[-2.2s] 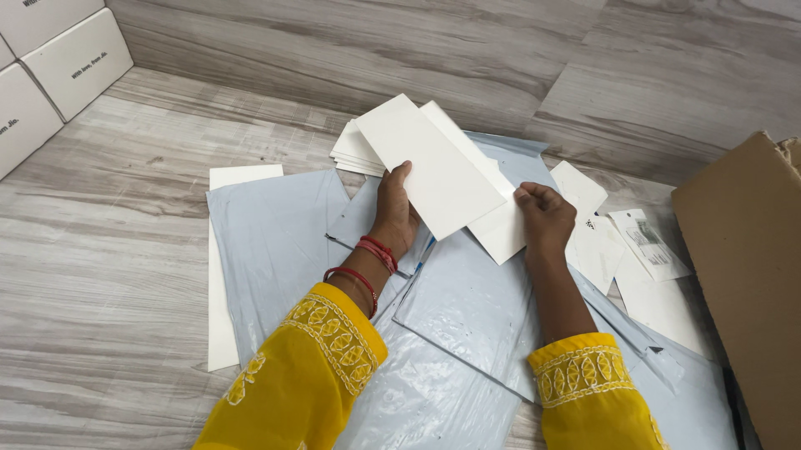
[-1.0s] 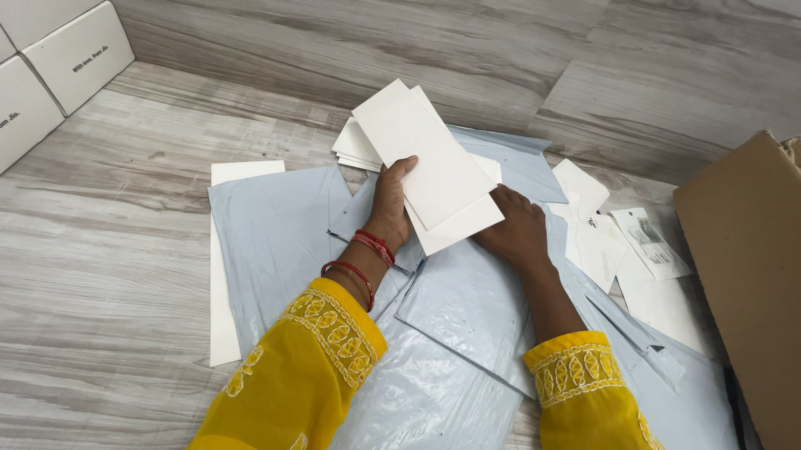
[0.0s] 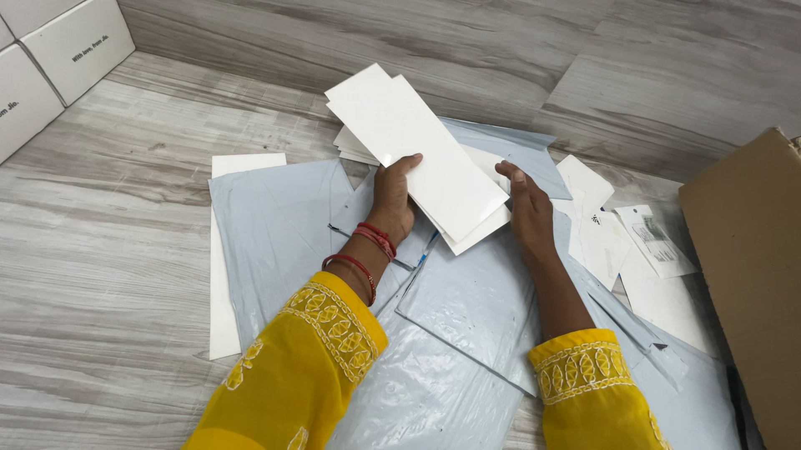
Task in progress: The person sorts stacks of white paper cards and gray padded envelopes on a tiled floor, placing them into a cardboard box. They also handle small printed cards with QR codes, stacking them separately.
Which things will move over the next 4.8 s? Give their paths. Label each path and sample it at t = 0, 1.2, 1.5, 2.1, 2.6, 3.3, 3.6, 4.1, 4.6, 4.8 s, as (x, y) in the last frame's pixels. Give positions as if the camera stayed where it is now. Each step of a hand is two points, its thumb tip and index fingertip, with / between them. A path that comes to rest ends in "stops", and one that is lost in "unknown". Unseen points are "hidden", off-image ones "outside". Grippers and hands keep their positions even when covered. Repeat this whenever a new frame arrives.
stack of white cards: (418, 157) (420, 160) (417, 160) (412, 146) (412, 158) (420, 157) (433, 169) (423, 164) (415, 162) (415, 161)
white card: hidden (475, 143) (509, 87) (412, 138) hidden hidden hidden hidden hidden hidden
stained white card: hidden hidden hidden hidden (482, 172) (473, 132) (525, 118) (417, 148) (405, 151) (407, 151)
left hand: (419, 156)/(416, 150) (409, 156)/(419, 149) (413, 159)/(416, 153) (416, 153)/(417, 150) (394, 152)/(411, 143) (414, 157)/(423, 151) (436, 165)/(434, 154) (410, 152)/(425, 143) (401, 149)/(420, 141) (404, 149)/(422, 143)
right hand: (517, 173)/(499, 169) (490, 198)/(515, 181) (521, 175)/(540, 174) (511, 177)/(500, 175) (489, 196)/(500, 198) (535, 171)/(535, 181) (574, 171)/(553, 173) (489, 206)/(492, 178) (469, 219)/(488, 182) (471, 220)/(487, 189)

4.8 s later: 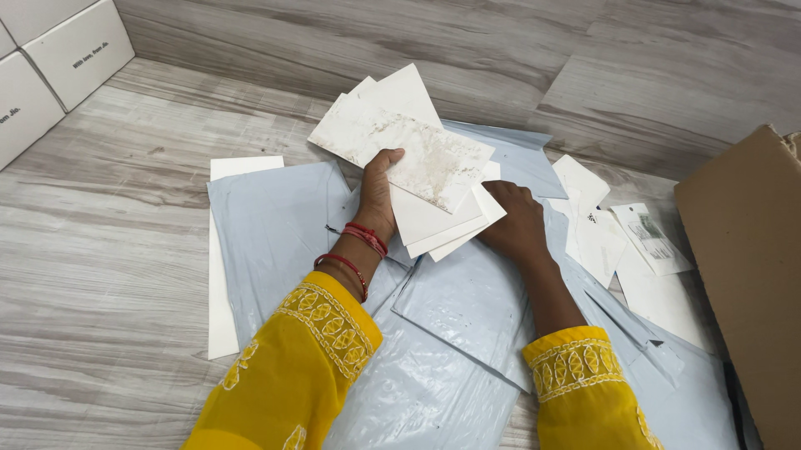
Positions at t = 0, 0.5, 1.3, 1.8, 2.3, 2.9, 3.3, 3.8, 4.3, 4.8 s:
stack of white cards: (411, 162) (419, 168) (407, 167) (404, 165) (410, 162) (411, 164) (429, 167) (474, 135) (534, 101) (463, 143)
stained white card: (403, 153) (419, 161) hidden hidden hidden hidden hidden hidden hidden hidden
white card: (488, 171) (519, 95) (414, 162) (408, 162) (416, 159) hidden hidden hidden hidden hidden
white card: hidden hidden hidden hidden (494, 129) (449, 121) (429, 163) hidden hidden hidden
left hand: (400, 151)/(418, 144) (424, 155)/(426, 151) (379, 147)/(396, 141) (377, 145)/(397, 140) (393, 136)/(401, 138) (383, 129)/(391, 132) (425, 152)/(421, 147) (482, 154)/(475, 143) (500, 189)/(453, 161) (443, 180)/(434, 177)
right hand: (468, 220)/(483, 189) (528, 173)/(542, 171) (493, 201)/(502, 204) (485, 202)/(495, 193) (573, 178)/(552, 180) (533, 175)/(522, 187) (520, 178)/(515, 174) (501, 225)/(502, 186) (486, 212)/(485, 188) (463, 194)/(499, 162)

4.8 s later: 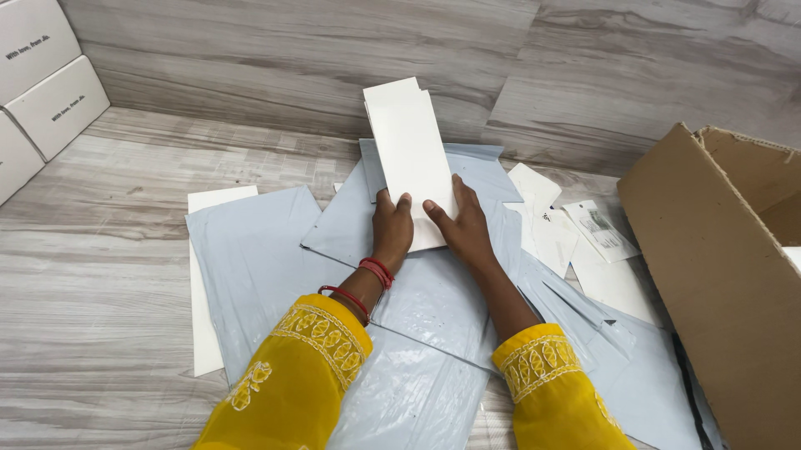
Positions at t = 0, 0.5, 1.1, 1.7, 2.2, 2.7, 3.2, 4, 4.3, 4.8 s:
stack of white cards: (411, 160) (463, 185) outside outside (756, 267) (757, 275) (797, 287) hidden hidden hidden
gray padded envelope: (438, 290) (438, 290) (438, 290) (438, 290) (438, 290) (438, 290) (438, 290) (438, 290) (463, 279) (463, 272)
left hand: (405, 195)/(398, 193) (449, 197)/(442, 190) outside outside/(783, 305) (792, 306)/(774, 306) (783, 304)/(770, 301) (790, 310)/(776, 303) (435, 249)/(426, 226) (447, 268)/(443, 234) (405, 214)/(400, 189)
right hand: (423, 205)/(453, 174) (500, 237)/(474, 201) outside (750, 265)/(754, 235) (722, 252)/(729, 240) (727, 249)/(737, 234) (730, 219)/(731, 210) (492, 260)/(529, 272) (482, 247)/(508, 250) (409, 295)/(415, 255)

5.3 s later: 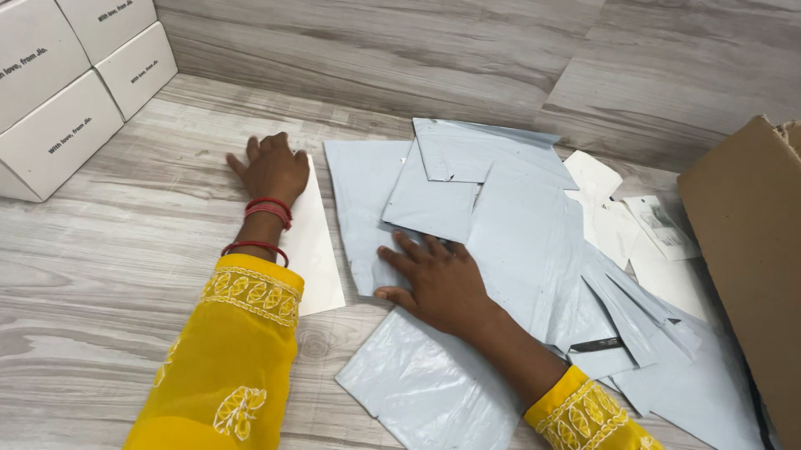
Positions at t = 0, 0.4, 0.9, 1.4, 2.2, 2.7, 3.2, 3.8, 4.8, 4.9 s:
long white card: (308, 238) (306, 243) (315, 239) (336, 220) (329, 217) (388, 193) outside outside outside hidden
large gray envelope: (365, 206) (379, 206) (433, 199) stops
left hand: (304, 154)/(282, 139) (322, 176)/(288, 157) (319, 148)/(295, 161) (315, 158)/(290, 159) (289, 146)/(283, 167) (348, 113)/(370, 113) (596, 251)/(595, 212) outside outside outside
right hand: (379, 294)/(384, 249) (370, 292)/(382, 250) (335, 309)/(346, 272) (339, 291)/(384, 262) (342, 283)/(365, 250) (404, 211)/(413, 219) outside outside outside (762, 199)/(772, 188)

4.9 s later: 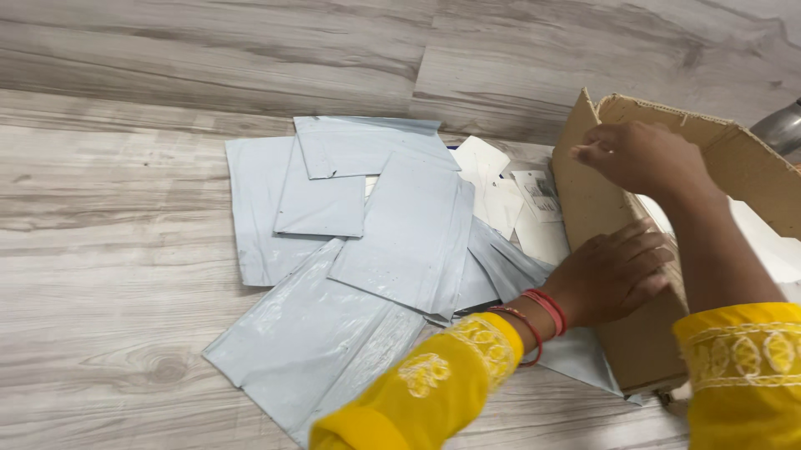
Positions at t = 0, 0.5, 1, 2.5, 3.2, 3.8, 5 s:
gray padded envelope: (407, 235) (418, 236) (428, 221) (378, 195) (372, 215) (336, 153) (366, 201)
gray padded envelope with black strip: (476, 290) (476, 290) (476, 290) (483, 235) (466, 241) (376, 240) (379, 200)
left hand: (660, 289)/(658, 261) (391, 223)/(388, 212) (404, 224)/(396, 206) (357, 196)/(368, 186) (357, 183)/(370, 184) (342, 162)/(376, 178) (359, 185)/(364, 178)
right hand: (581, 157)/(592, 147) (451, 227)/(486, 252) (478, 192)/(473, 200) (521, 181)/(514, 187) (461, 209)/(471, 199) (410, 209)/(413, 190) (418, 205)/(415, 224)

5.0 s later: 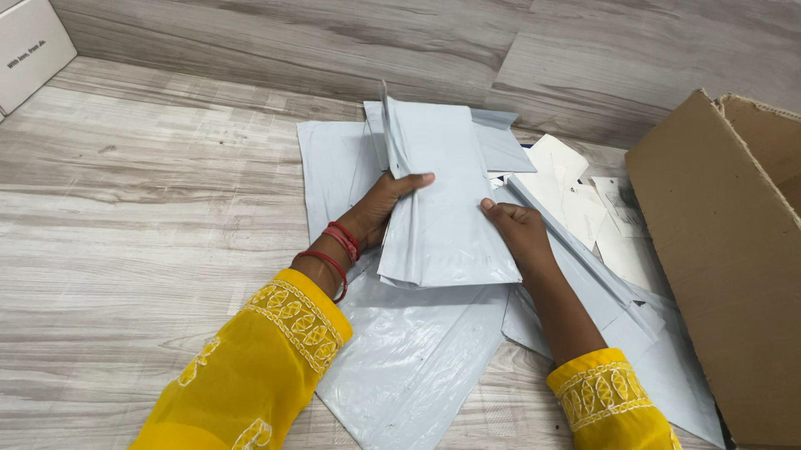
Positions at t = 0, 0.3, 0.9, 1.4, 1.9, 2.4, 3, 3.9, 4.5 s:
gray padded envelope: (432, 198) (435, 197) (436, 197) (416, 211) (411, 209) (423, 187) (423, 174) (443, 172) outside
gray padded envelope: (582, 275) (560, 274) (583, 217) (458, 217) (454, 215) (437, 185) (437, 169) (465, 172) hidden
left hand: (427, 180)/(428, 170) (428, 193)/(432, 182) (428, 194)/(435, 185) (428, 188)/(444, 189) (439, 199)/(438, 184) (401, 169)/(419, 175) (408, 152)/(431, 173) (408, 151)/(433, 161) outside/(789, 289)
right hand: (485, 205)/(478, 225) (527, 215)/(544, 206) (641, 178)/(638, 185) (437, 249)/(440, 199) (436, 238)/(441, 202) (432, 300)/(423, 219) (476, 231)/(460, 192) (503, 231)/(485, 197) outside

